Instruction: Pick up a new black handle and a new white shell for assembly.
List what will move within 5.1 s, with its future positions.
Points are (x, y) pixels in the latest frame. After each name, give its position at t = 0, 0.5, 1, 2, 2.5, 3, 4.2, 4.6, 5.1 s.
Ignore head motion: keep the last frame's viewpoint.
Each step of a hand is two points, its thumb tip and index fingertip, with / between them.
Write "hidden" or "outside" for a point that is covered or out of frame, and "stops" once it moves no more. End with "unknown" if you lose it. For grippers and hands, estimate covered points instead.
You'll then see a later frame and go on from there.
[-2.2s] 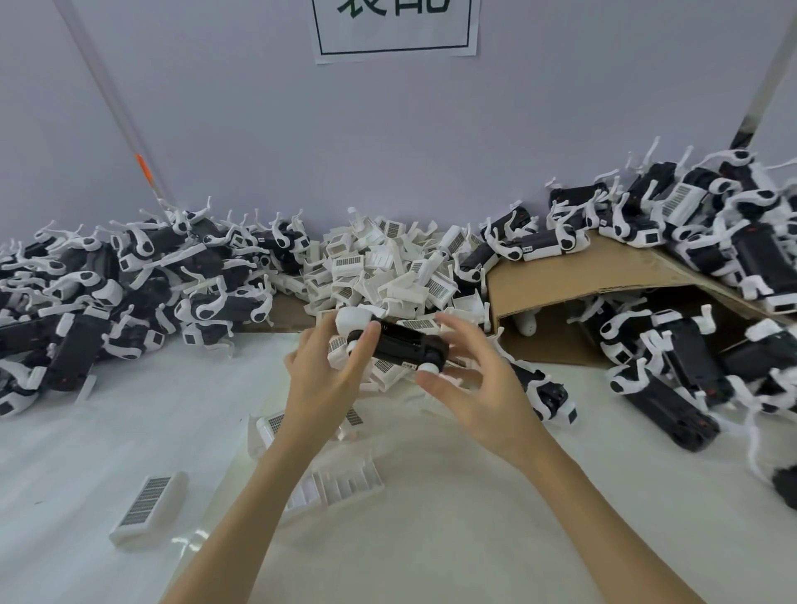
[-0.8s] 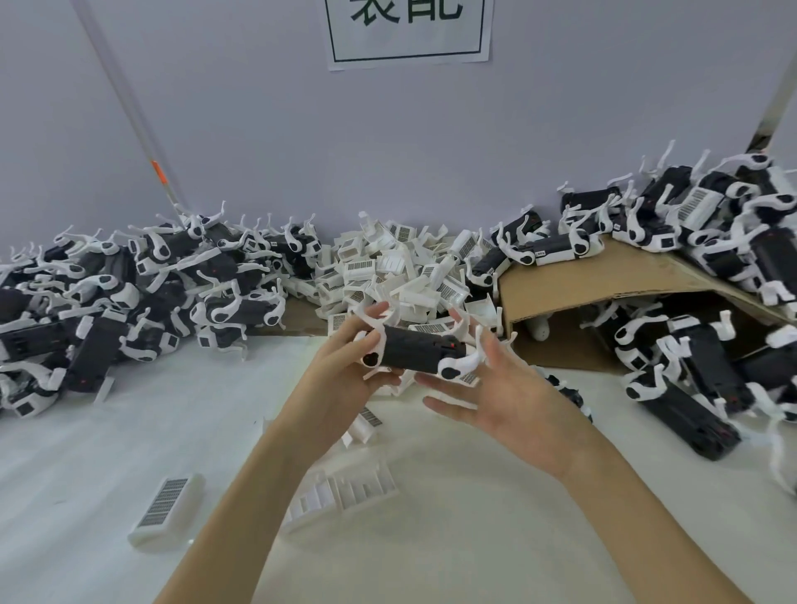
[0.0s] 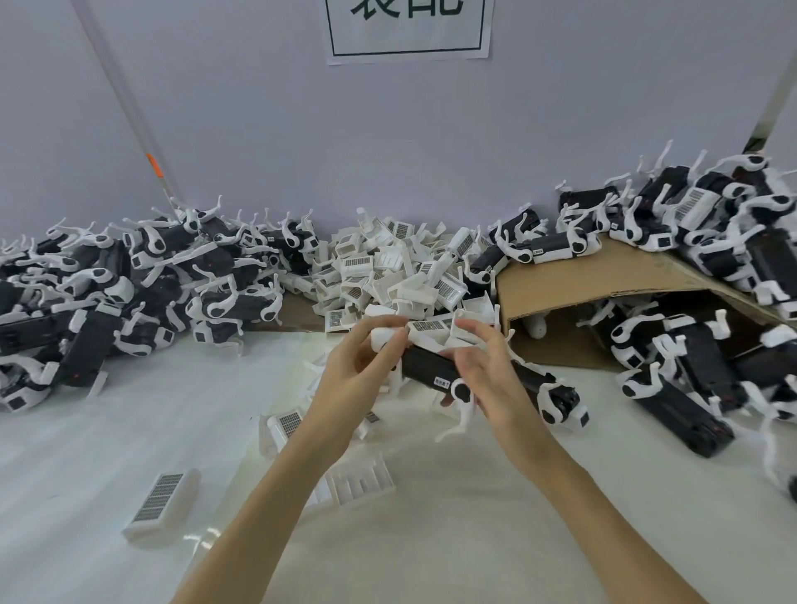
black handle with white legs: (426, 367) (424, 364) (426, 367) (435, 372) (392, 392) (393, 399) (421, 398) (435, 402) (433, 401)
white shell with grille: hidden hidden hidden hidden hidden (450, 378) (471, 355) (452, 347) (454, 352)
left hand: (403, 330)/(408, 322) (441, 372)/(399, 312) (449, 387)/(401, 314) (421, 343)/(407, 351) (346, 313)/(373, 368) (352, 319)/(377, 373) (392, 343)/(401, 357) (411, 345)/(417, 351) (393, 340)/(420, 358)
right hand: (454, 355)/(451, 324) (419, 392)/(442, 339) (424, 396)/(433, 342) (456, 355)/(445, 353) (438, 361)/(429, 335) (452, 394)/(460, 379) (479, 346)/(484, 345) (461, 349)/(455, 329) (440, 361)/(438, 330)

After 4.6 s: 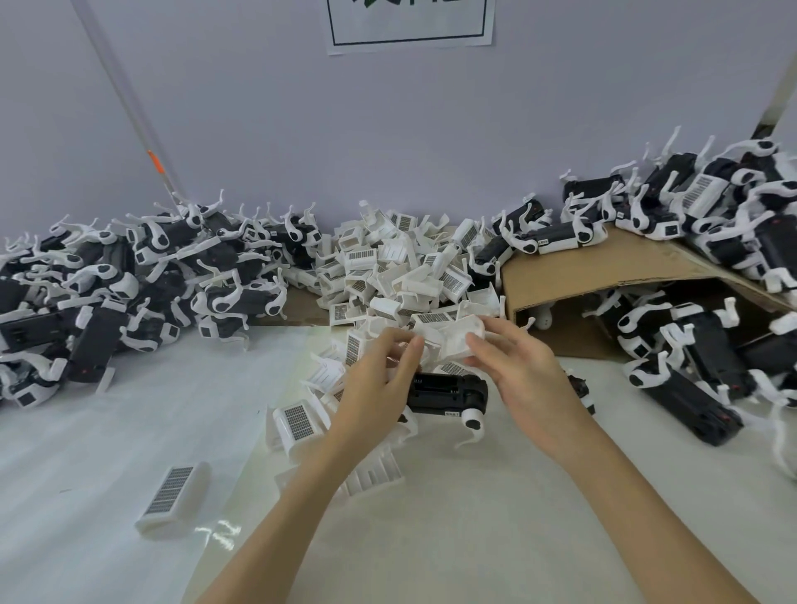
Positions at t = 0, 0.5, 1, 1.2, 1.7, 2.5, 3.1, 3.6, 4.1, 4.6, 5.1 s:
black handle with white legs: (442, 394) (440, 393) (443, 400) (440, 400) (452, 410) (436, 350) (439, 362) (443, 362) (442, 375) (437, 384) (437, 382)
white shell with grille: (458, 339) (461, 343) (439, 384) (437, 385) (450, 395) (437, 359) (445, 368) (449, 370) (450, 383) (444, 391) (443, 390)
left hand: (417, 337)/(423, 343) (399, 332)/(426, 350) (415, 346)/(428, 367) (416, 348)/(427, 361) (437, 369)/(448, 361) (430, 366)/(424, 330) (435, 373)/(433, 345) (439, 373)/(432, 350) (448, 386)/(435, 359) (440, 397)/(431, 361) (445, 373)/(427, 360)
right hand: (467, 340)/(461, 321) (447, 352)/(444, 322) (433, 414)/(414, 352) (432, 412)/(414, 352) (456, 388)/(441, 383) (442, 373)/(448, 330) (443, 381)/(450, 356) (442, 382)/(451, 360) (437, 406)/(443, 364) (431, 418)/(431, 385) (437, 383)/(426, 378)

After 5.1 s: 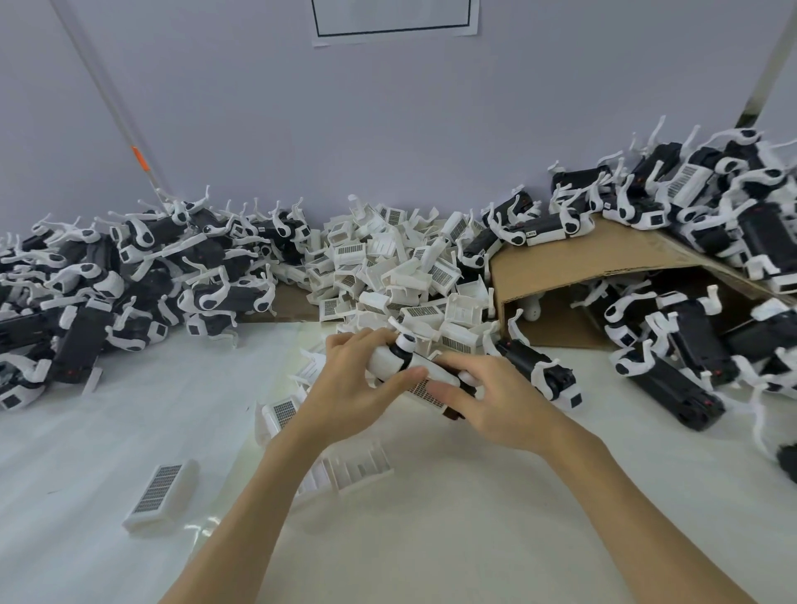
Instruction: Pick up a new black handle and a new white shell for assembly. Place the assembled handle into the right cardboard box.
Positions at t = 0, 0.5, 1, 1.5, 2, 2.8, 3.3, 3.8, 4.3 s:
black handle with white legs: (423, 375) (396, 353) (747, 96) hidden hidden hidden hidden hidden hidden
white shell with grille: (430, 382) (394, 352) hidden hidden hidden hidden hidden hidden hidden
black handle with white legs: (237, 296) (237, 296) (237, 296) (237, 296) (250, 291) (432, 314) (432, 327) (420, 330) (401, 343)
left hand: (431, 365)/(413, 353) (351, 297)/(375, 341) (343, 300)/(374, 337) (363, 343)/(361, 351) (290, 298)/(277, 295) (430, 357)/(445, 300) (397, 314)/(384, 295) (385, 309)/(391, 306) (351, 294)/(377, 320)
right hand: (424, 376)/(414, 371) (415, 392)/(422, 326) (607, 161)/(661, 130) (439, 359)/(426, 354) (441, 357)/(427, 359) (430, 343)/(444, 318) (476, 312)/(443, 330) (455, 319)/(433, 341) (440, 376)/(428, 310)

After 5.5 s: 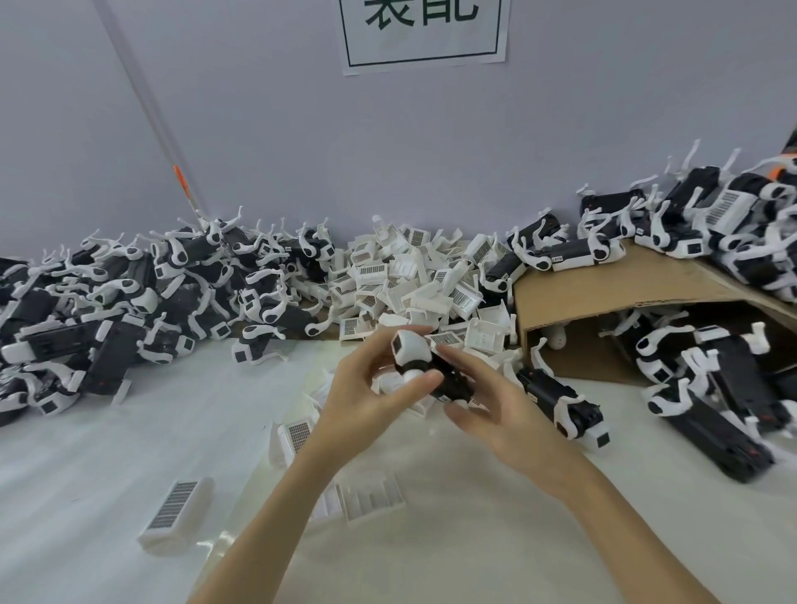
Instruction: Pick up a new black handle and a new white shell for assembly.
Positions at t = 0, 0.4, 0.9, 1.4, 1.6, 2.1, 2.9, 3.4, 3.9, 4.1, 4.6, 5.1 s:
black handle with white legs: (432, 367) (455, 386) (438, 378) (435, 364) (444, 377) (447, 385) (445, 370) (362, 341) (414, 373) (432, 389) (443, 405) (443, 405)
white shell with grille: hidden hidden hidden hidden hidden hidden hidden (462, 401) (483, 355) (481, 355) (495, 359) (483, 355)
left hand: (436, 367)/(428, 331) (436, 361)/(466, 353) (448, 405)/(418, 340) (434, 380)/(406, 337) (429, 349)/(419, 348) (433, 358)/(425, 370) (430, 348)/(431, 337) (344, 315)/(345, 329) (399, 333)/(400, 351) (418, 340)/(416, 362) (416, 343)/(423, 375) (408, 340)/(419, 379)
right hand: (442, 405)/(436, 351) (440, 408)/(437, 363) (432, 405)/(465, 338) (444, 391)/(455, 344) (472, 351)/(452, 363) (476, 373)/(456, 380) (469, 358)/(473, 362) (449, 421)/(448, 392) (501, 349)/(488, 340) (483, 355)/(478, 335) (500, 339)/(488, 346) (476, 358)/(480, 337)

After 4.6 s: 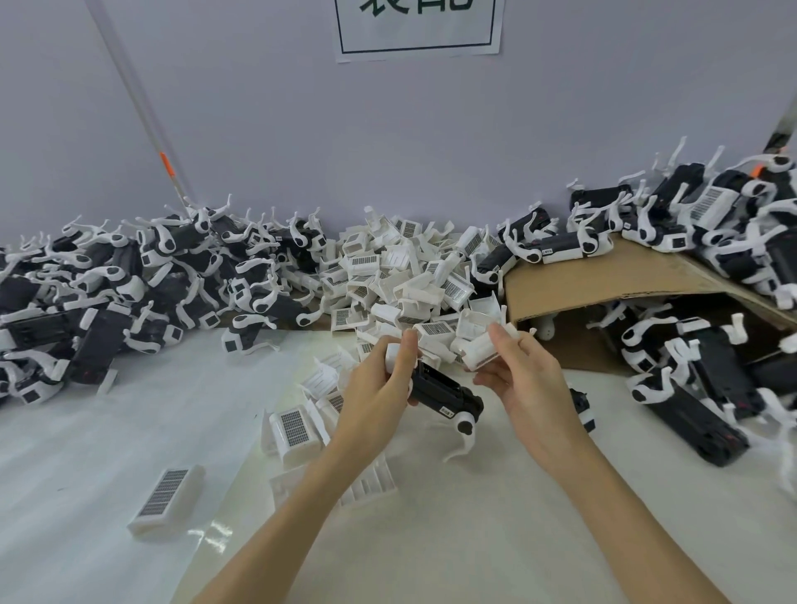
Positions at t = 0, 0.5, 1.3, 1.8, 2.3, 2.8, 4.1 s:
black handle with white legs: (437, 390) (437, 390) (435, 396) (425, 379) (444, 373) (457, 373) (430, 372)
white shell with grille: (487, 347) (476, 344) (440, 376) (425, 361) (445, 360) (462, 361) (436, 381)
left hand: (410, 330)/(415, 364) (402, 328)/(412, 368) (425, 342)/(425, 359) (396, 325)/(399, 319) (435, 378)/(440, 346) (457, 396)/(452, 329) (429, 369)/(415, 343)
right hand: (492, 327)/(479, 335) (468, 347)/(472, 326) (446, 363)/(452, 364) (421, 397)/(429, 349) (442, 385)/(454, 349) (474, 351)/(457, 346) (423, 399)/(438, 339)

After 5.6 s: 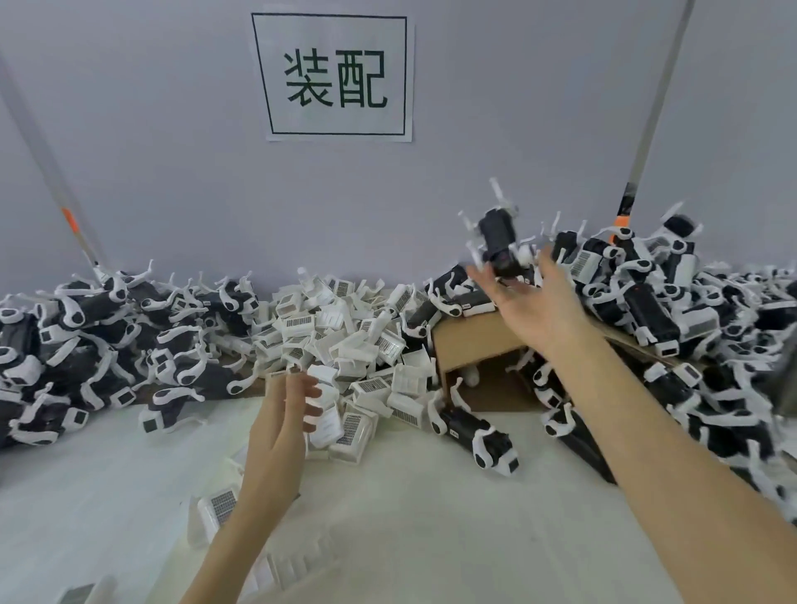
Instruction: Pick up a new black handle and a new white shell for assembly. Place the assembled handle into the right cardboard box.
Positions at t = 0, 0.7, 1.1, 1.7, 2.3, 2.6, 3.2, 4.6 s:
black handle with white legs: (214, 379) (214, 379) (221, 377) (299, 390) (371, 411) (370, 409) (368, 408) (362, 416)
left hand: (289, 378)/(318, 383) (330, 420)/(328, 422) (265, 383)/(253, 382) (311, 397)/(317, 394) (358, 408)/(342, 414) (326, 391)/(324, 392) (350, 405)/(314, 384) (336, 395)/(354, 409)
right hand: (536, 244)/(504, 260) (400, 396)/(380, 403) (393, 405)/(373, 420) (394, 406)/(374, 420) (390, 395)/(363, 394) (393, 391)/(369, 396) (400, 389)/(403, 375) (376, 403)/(382, 386)

